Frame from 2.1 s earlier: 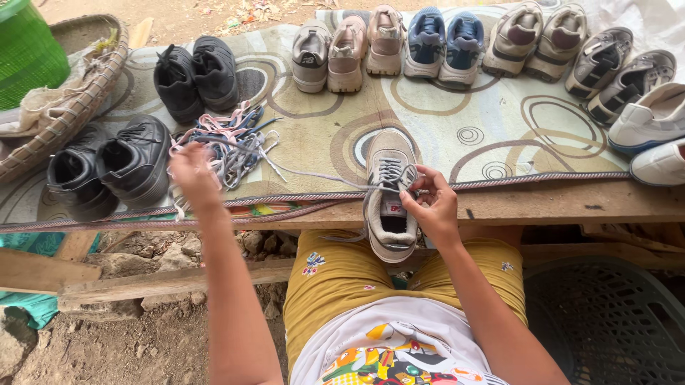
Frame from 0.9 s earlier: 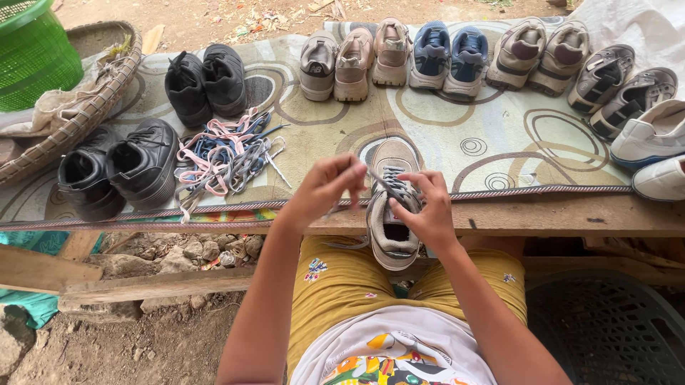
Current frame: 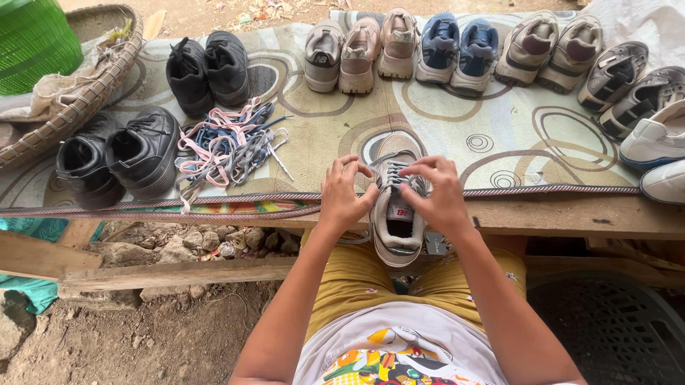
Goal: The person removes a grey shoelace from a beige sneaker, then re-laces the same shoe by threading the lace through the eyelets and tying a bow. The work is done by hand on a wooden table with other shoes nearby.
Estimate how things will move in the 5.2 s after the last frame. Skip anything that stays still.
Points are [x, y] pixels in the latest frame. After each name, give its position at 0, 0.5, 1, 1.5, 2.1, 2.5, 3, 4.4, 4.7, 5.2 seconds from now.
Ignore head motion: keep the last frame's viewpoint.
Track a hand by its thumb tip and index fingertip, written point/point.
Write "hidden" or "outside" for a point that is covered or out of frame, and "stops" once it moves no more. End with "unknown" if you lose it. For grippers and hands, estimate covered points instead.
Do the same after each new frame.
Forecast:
grey shoelace: [396, 176] [393, 174] [395, 174] [390, 171] [391, 171] [394, 176] [393, 178] [421, 186] [421, 184] [409, 167]
left hand: [374, 188]/[367, 169] [380, 189]/[381, 173] [388, 177]/[385, 170] [337, 182]/[349, 191] [362, 170]/[370, 170] [381, 187]/[385, 183] [386, 191]/[383, 186] [394, 206]/[389, 180] [395, 203]/[392, 176] [407, 206]/[441, 181]
right hand: [404, 188]/[404, 176] [398, 181]/[397, 175] [397, 175]/[398, 171] [404, 164]/[406, 164] [403, 176]/[416, 161] [394, 197]/[394, 189] [393, 198]/[392, 187] [574, 182]/[574, 187] [580, 174]/[574, 178] [418, 226]/[438, 178]

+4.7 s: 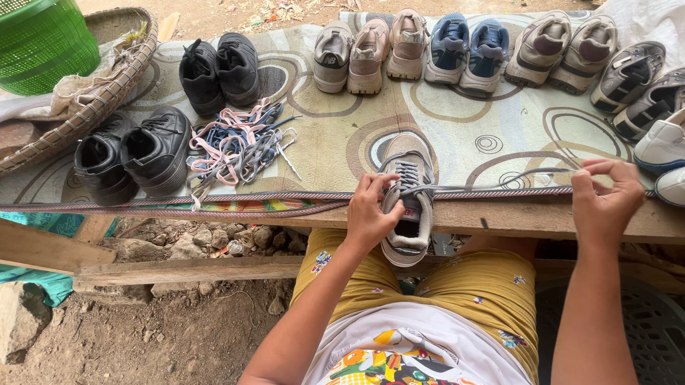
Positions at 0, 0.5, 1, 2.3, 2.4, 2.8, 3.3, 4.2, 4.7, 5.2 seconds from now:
beige sneaker: [407, 199] [407, 201] [419, 164] [412, 192] [412, 192] [412, 192] [409, 198] stops
grey shoelace: [426, 186] [414, 168] [399, 186] [420, 175] [420, 173] [418, 176] [419, 190] [422, 180] stops
left hand: [399, 204]/[397, 178] [411, 208]/[446, 183] [417, 154]/[389, 148] [393, 72]/[389, 76] [364, 94]/[348, 88] [407, 156]/[399, 157] [421, 167]/[406, 165] [427, 122]/[422, 124] [446, 120]/[448, 131] [438, 124]/[445, 115]
right hand: [587, 177]/[580, 181] [422, 227]/[442, 179] [440, 195]/[464, 160] [512, 101]/[503, 108] [507, 112]/[493, 118] [447, 161]/[445, 162] [425, 169]/[431, 165] [438, 131]/[431, 131] [444, 114]/[432, 117] [449, 122]/[446, 138]

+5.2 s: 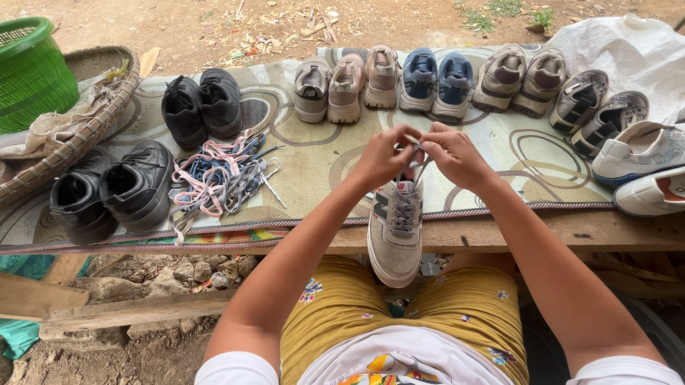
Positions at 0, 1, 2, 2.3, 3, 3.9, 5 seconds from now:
left hand: [415, 146]/[421, 137] [327, 160]/[329, 171] [397, 203]/[391, 202] [395, 213]/[390, 213] [395, 178]/[394, 188] [415, 169]/[416, 174] [404, 160]/[406, 168]
right hand: [425, 144]/[423, 159] [486, 175]/[494, 180] [413, 175]/[413, 170] [410, 174]/[412, 171] [415, 155]/[417, 171] [416, 150]/[408, 149] [414, 163]/[416, 162]

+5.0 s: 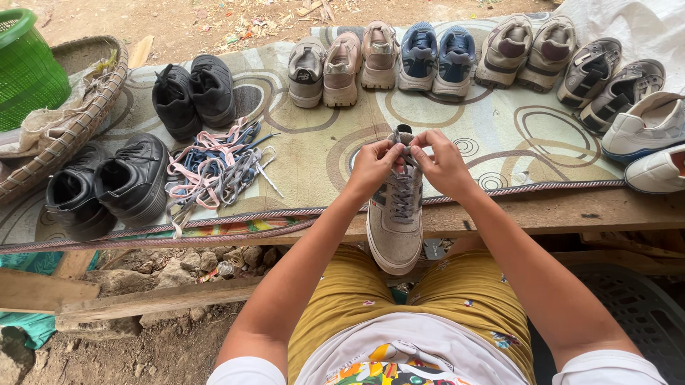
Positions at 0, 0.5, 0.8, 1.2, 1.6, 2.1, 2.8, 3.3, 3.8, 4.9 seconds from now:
left hand: [402, 146]/[405, 154] [405, 159]/[407, 151] [403, 163]/[411, 151] [396, 170]/[398, 164] [386, 192]/[388, 188] [388, 181]/[392, 181] [380, 152]/[386, 154] [392, 145]/[401, 148] [396, 146]/[406, 149] [404, 159]/[400, 159]
right hand: [412, 148]/[414, 148] [403, 161]/[408, 154] [413, 158]/[406, 158] [425, 151]/[421, 154] [426, 150]/[424, 153] [423, 143]/[420, 146] [453, 135]/[445, 145] [431, 147]/[421, 143] [423, 154]/[421, 147] [416, 158]/[411, 156]

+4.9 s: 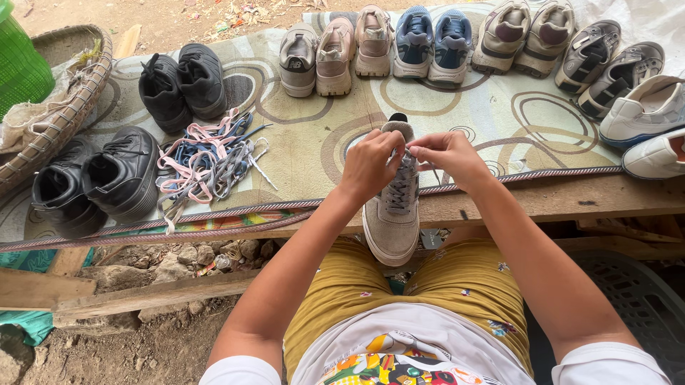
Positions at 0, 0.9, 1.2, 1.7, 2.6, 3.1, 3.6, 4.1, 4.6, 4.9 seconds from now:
left hand: [402, 151]/[398, 150] [390, 152]/[387, 159] [366, 154]/[365, 163] [387, 177]/[373, 170] [383, 145]/[388, 135] [402, 162]/[402, 141] [379, 151]/[381, 143] [390, 172]/[387, 153] [391, 177]/[390, 177] [374, 182]/[379, 180]
right hand: [414, 150]/[409, 148] [424, 142]/[416, 139] [435, 149]/[431, 142] [423, 153]/[420, 140] [388, 161]/[401, 157] [402, 159]/[400, 153] [423, 157]/[420, 149] [419, 180]/[419, 170] [421, 164]/[419, 162] [415, 134]/[420, 107]

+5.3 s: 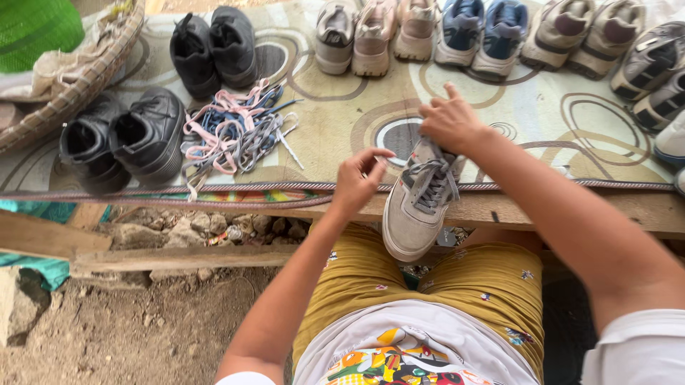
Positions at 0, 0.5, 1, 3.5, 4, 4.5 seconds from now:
beige sneaker: [423, 192] [331, 47] [272, 42] hidden hidden [319, 38]
grey shoelace: [432, 176] [349, 25] [280, 24] hidden hidden hidden
left hand: [384, 162]/[392, 155] [282, 142]/[260, 124] [285, 145]/[269, 129] unknown
right hand: [439, 139]/[430, 135] [363, 89]/[361, 92] [291, 59]/[297, 67] unknown

